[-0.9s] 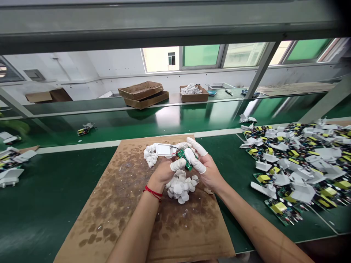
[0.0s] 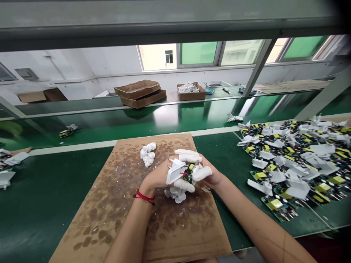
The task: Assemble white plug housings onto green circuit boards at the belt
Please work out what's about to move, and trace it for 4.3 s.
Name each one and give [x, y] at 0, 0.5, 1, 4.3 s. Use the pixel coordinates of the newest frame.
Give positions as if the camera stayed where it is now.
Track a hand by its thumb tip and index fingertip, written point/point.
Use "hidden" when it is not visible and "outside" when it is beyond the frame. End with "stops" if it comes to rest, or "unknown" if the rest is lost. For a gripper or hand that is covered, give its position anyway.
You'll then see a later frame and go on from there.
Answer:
green circuit board with white plug housing: [185, 172] [158, 145] [171, 147] [193, 168]
left hand: [200, 192]/[208, 161] [172, 148]/[168, 133] [187, 160]/[180, 138] [188, 172]/[180, 135]
right hand: [192, 177]/[175, 152] [187, 156]/[181, 152] [183, 160]/[179, 162] [199, 164]/[181, 146]

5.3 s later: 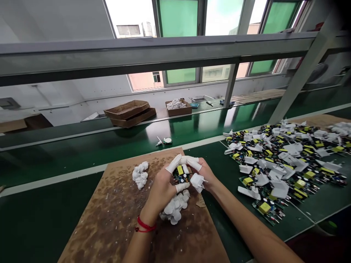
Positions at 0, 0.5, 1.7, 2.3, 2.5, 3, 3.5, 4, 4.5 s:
green circuit board with white plug housing: [185, 175] [185, 177] [200, 151] [184, 138] stops
green circuit board with white plug housing: [232, 149] [232, 149] [232, 149] [232, 149] [232, 149] [227, 148] [203, 149] [177, 173] [161, 163]
left hand: [186, 182]/[181, 155] [188, 186]/[176, 152] [175, 165]/[170, 156] [178, 167]/[174, 160] [179, 169]/[175, 160] [182, 173]/[177, 161] [171, 166]/[172, 161] [182, 174]/[182, 168] [156, 158]/[164, 157]
right hand: [186, 161]/[181, 162] [189, 170]/[179, 166] [201, 150]/[203, 148] [194, 154]/[189, 147] [190, 155]/[186, 152] [220, 152]/[222, 145] [203, 146]/[200, 146] [197, 153]/[188, 148] [184, 173]/[179, 174]

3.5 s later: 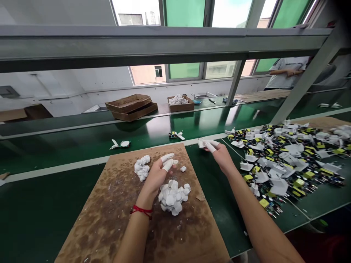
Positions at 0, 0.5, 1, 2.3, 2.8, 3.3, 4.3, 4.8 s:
green circuit board with white plug housing: [206, 145] [180, 166] [164, 156] [172, 162] [172, 164] [177, 167] [178, 174] [177, 177]
small white putty lump: [183, 169] [184, 168] [184, 167] [180, 162] [180, 162] [184, 165] [183, 174] [182, 176]
left hand: [173, 160]/[174, 155] [185, 168]/[184, 162] [159, 152]/[166, 151] [181, 172]/[175, 151] [181, 173]/[177, 152] [183, 180]/[179, 154] [180, 190]/[182, 158] [179, 190]/[177, 154]
right hand: [205, 142]/[201, 142] [200, 148]/[191, 143] [185, 168]/[180, 169] [180, 168]/[177, 159] [180, 166]/[177, 160] [182, 164]/[176, 150] [181, 172]/[172, 158] [181, 171]/[171, 158]

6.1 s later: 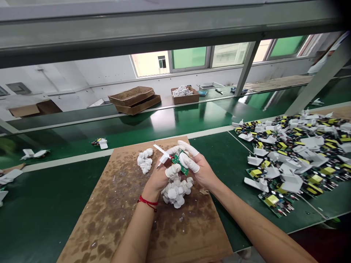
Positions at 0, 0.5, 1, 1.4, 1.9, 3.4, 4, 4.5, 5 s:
green circuit board with white plug housing: [177, 161] [176, 160] [178, 163] [184, 166] [149, 147] [185, 175] [183, 173] [184, 182] [181, 183]
small white putty lump: [184, 159] [184, 158] [186, 162] [171, 154] [153, 144] hidden hidden hidden hidden
small white putty lump: hidden hidden hidden hidden [177, 162] [190, 162] [188, 167] [190, 175] [188, 175]
left hand: [179, 166]/[182, 148] [189, 170]/[185, 146] [188, 175]/[185, 148] [190, 180]/[187, 152] [154, 148]/[153, 137] [187, 190]/[184, 145] [185, 191]/[179, 140] [188, 202]/[186, 141] [184, 202]/[181, 138]
right hand: [182, 158]/[178, 140] [181, 160]/[176, 142] [183, 162]/[176, 147] [186, 163]/[178, 147] [176, 163]/[176, 164] [192, 159]/[189, 164] [191, 164]/[185, 165] [191, 175]/[186, 177] [194, 184]/[181, 171]

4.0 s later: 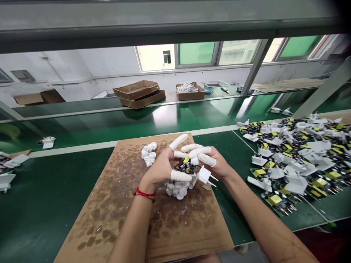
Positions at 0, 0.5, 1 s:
green circuit board with white plug housing: [189, 167] [191, 175] [188, 176]
small white putty lump: [195, 161] [197, 169] [196, 168]
left hand: [191, 184]/[185, 134] [194, 194]/[192, 136] [191, 194]/[188, 133]
right hand: [198, 158]/[192, 159] [198, 169]/[192, 170] [201, 177]/[188, 164]

